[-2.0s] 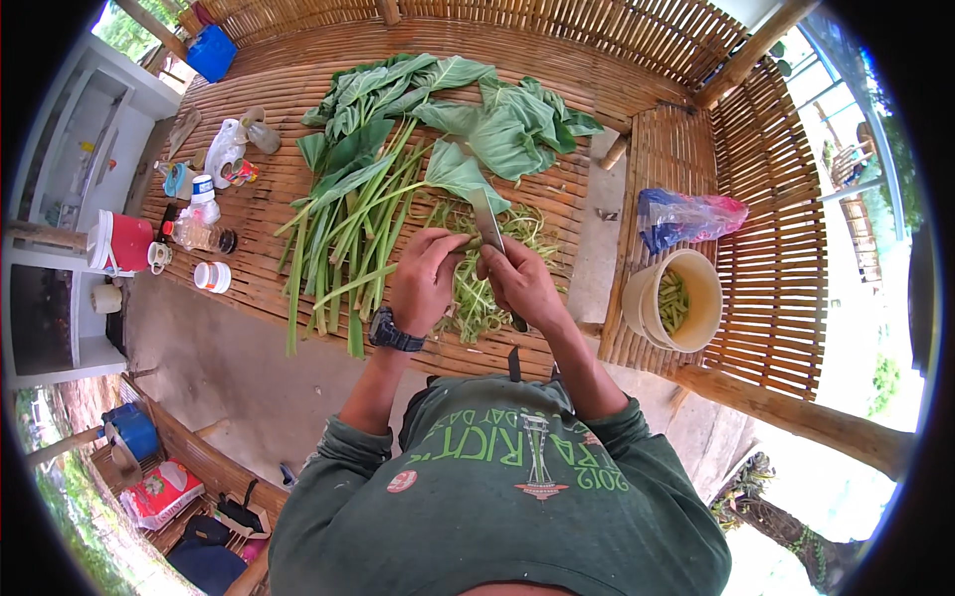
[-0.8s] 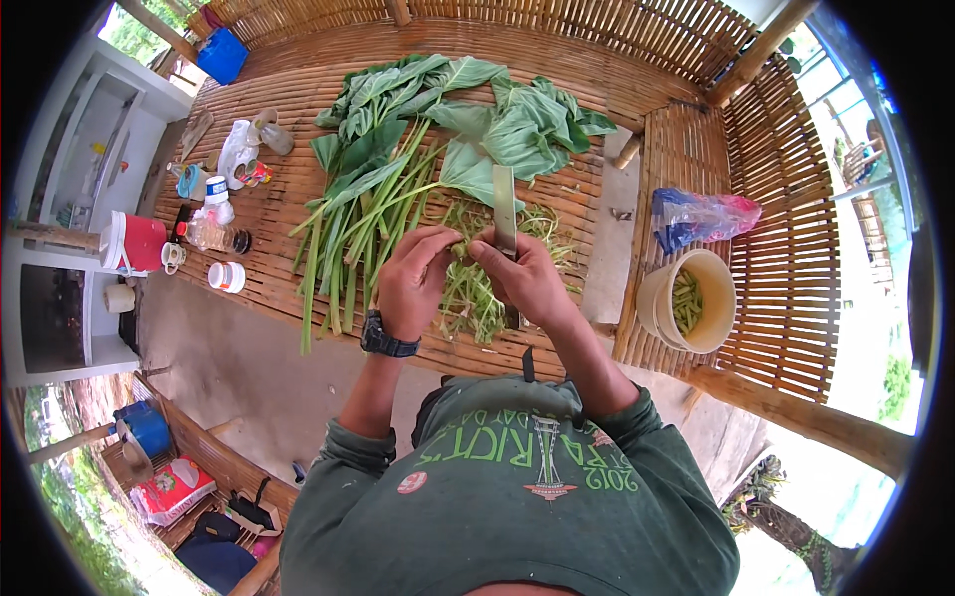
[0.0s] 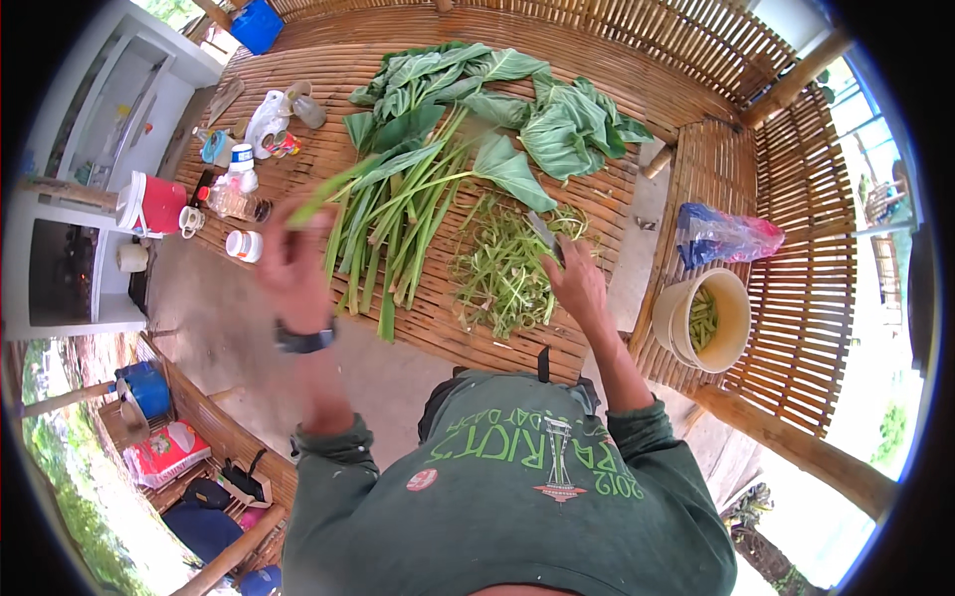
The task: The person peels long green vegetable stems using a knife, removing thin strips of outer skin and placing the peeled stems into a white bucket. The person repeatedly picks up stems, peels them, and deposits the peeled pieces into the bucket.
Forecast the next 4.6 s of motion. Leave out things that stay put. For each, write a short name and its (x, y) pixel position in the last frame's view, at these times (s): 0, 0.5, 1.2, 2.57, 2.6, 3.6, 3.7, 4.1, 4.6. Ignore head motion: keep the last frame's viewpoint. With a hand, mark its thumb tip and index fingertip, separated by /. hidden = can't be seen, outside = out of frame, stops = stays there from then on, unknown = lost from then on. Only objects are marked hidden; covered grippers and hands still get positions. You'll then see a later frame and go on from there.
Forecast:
steel kitchen knife: (552, 246) (483, 272) (565, 229) (488, 245) (498, 238) (466, 273) (465, 272) (543, 216) (554, 237)
long green vegetable stem: (355, 174) (473, 201) (423, 222) (470, 214) (468, 218) (457, 196) (455, 193) (449, 216) (409, 197)
left hand: (310, 219)/(300, 199) (462, 246)/(465, 224) (349, 232)/(342, 213) (450, 244)/(441, 227) (447, 244)/(436, 227) (456, 237)/(442, 220) (456, 238)/(445, 223) (423, 236)/(406, 222) (392, 224)/(378, 209)
right hand: (549, 259)/(559, 235) (487, 295)/(487, 233) (569, 230)/(556, 256) (499, 258)/(481, 248) (509, 248)/(488, 250) (474, 293)/(470, 230) (472, 293)/(467, 235) (549, 222)/(535, 240) (556, 250)/(565, 231)

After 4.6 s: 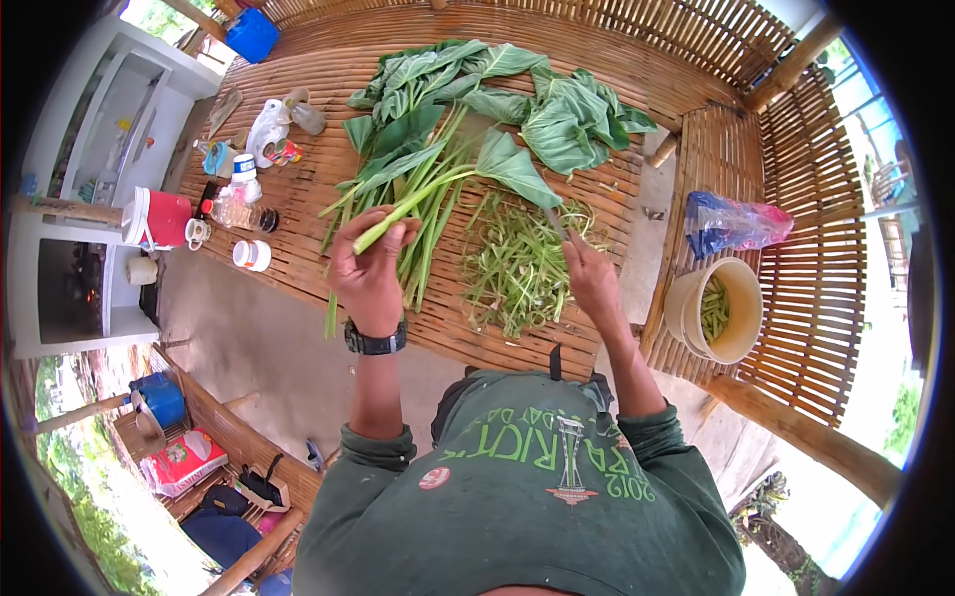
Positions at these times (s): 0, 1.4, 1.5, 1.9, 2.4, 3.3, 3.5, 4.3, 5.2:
steel kitchen knife: (563, 234) hidden hidden (574, 276) (580, 283) (743, 289) (733, 275) (594, 276) (556, 251)
long green vegetable stem: (412, 201) (398, 239) (361, 252) (464, 275) (478, 302) (572, 266) (575, 264) (470, 255) (469, 251)
left hand: (396, 229)/(381, 214) (343, 234)/(342, 215) (343, 230)/(334, 205) (497, 267)/(494, 232) (520, 298)/(515, 281) (562, 290)/(556, 275) (569, 284)/(564, 267) (433, 237)/(424, 225) (454, 251)/(447, 233)
right hand: (565, 247)/(573, 227) (568, 264)/(573, 253) (557, 275)/(567, 270) (569, 286)/(570, 260) (570, 290)/(569, 275) (734, 284)/(734, 285) (717, 278)/(717, 273) (581, 291)/(580, 288) (572, 267)/(559, 237)

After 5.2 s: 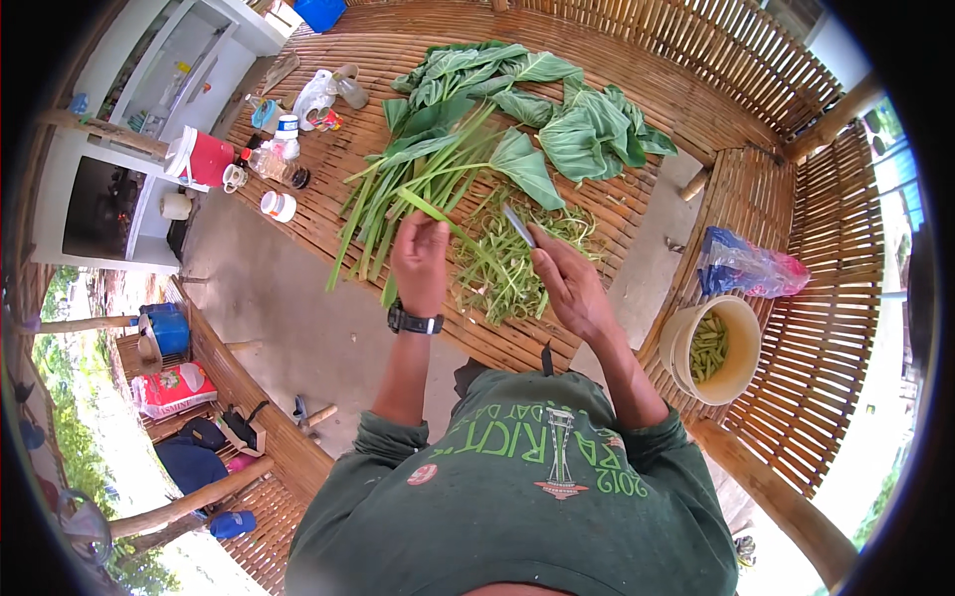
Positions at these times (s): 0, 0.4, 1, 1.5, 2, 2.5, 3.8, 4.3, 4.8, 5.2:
steel kitchen knife: (528, 238) (521, 238) (519, 247) (514, 260) (543, 248) (615, 218) (503, 265) (531, 246) (491, 278) (544, 228)
long green vegetable stem: (452, 226) (474, 211) (489, 246) (469, 274) (480, 268) (458, 294) (483, 289) (474, 290) (477, 287) (481, 297)
short green stem piece: hidden hidden hidden hidden hidden (556, 209) (488, 230) (480, 242) (482, 241) (490, 250)
left hand: (438, 223)/(436, 207) (466, 238)/(466, 223) (485, 259)/(479, 247) (485, 267)/(480, 256) (497, 270)/(492, 258) (472, 265)/(476, 264) (478, 240)/(477, 215) (467, 249)/(466, 216) (470, 244)/(468, 214) (478, 252)/(478, 216)
right hand: (538, 254)/(536, 228) (529, 253)/(525, 228) (517, 263)/(520, 249) (510, 270)/(514, 264) (519, 257)/(518, 249) (584, 215)/(574, 201) (519, 277)/(509, 245) (541, 260)/(541, 218) (504, 297)/(494, 257) (555, 241)/(546, 219)

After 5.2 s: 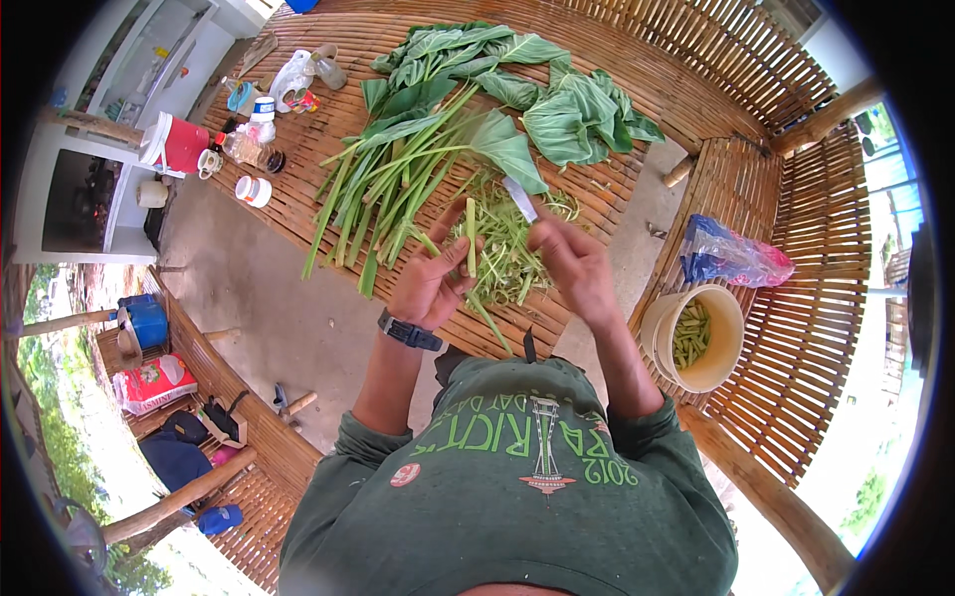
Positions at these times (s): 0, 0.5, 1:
steel kitchen knife: (530, 215) (480, 272) (529, 220)
right hand: (541, 230)/(531, 206) (491, 288)/(488, 233) (538, 237)/(526, 223)

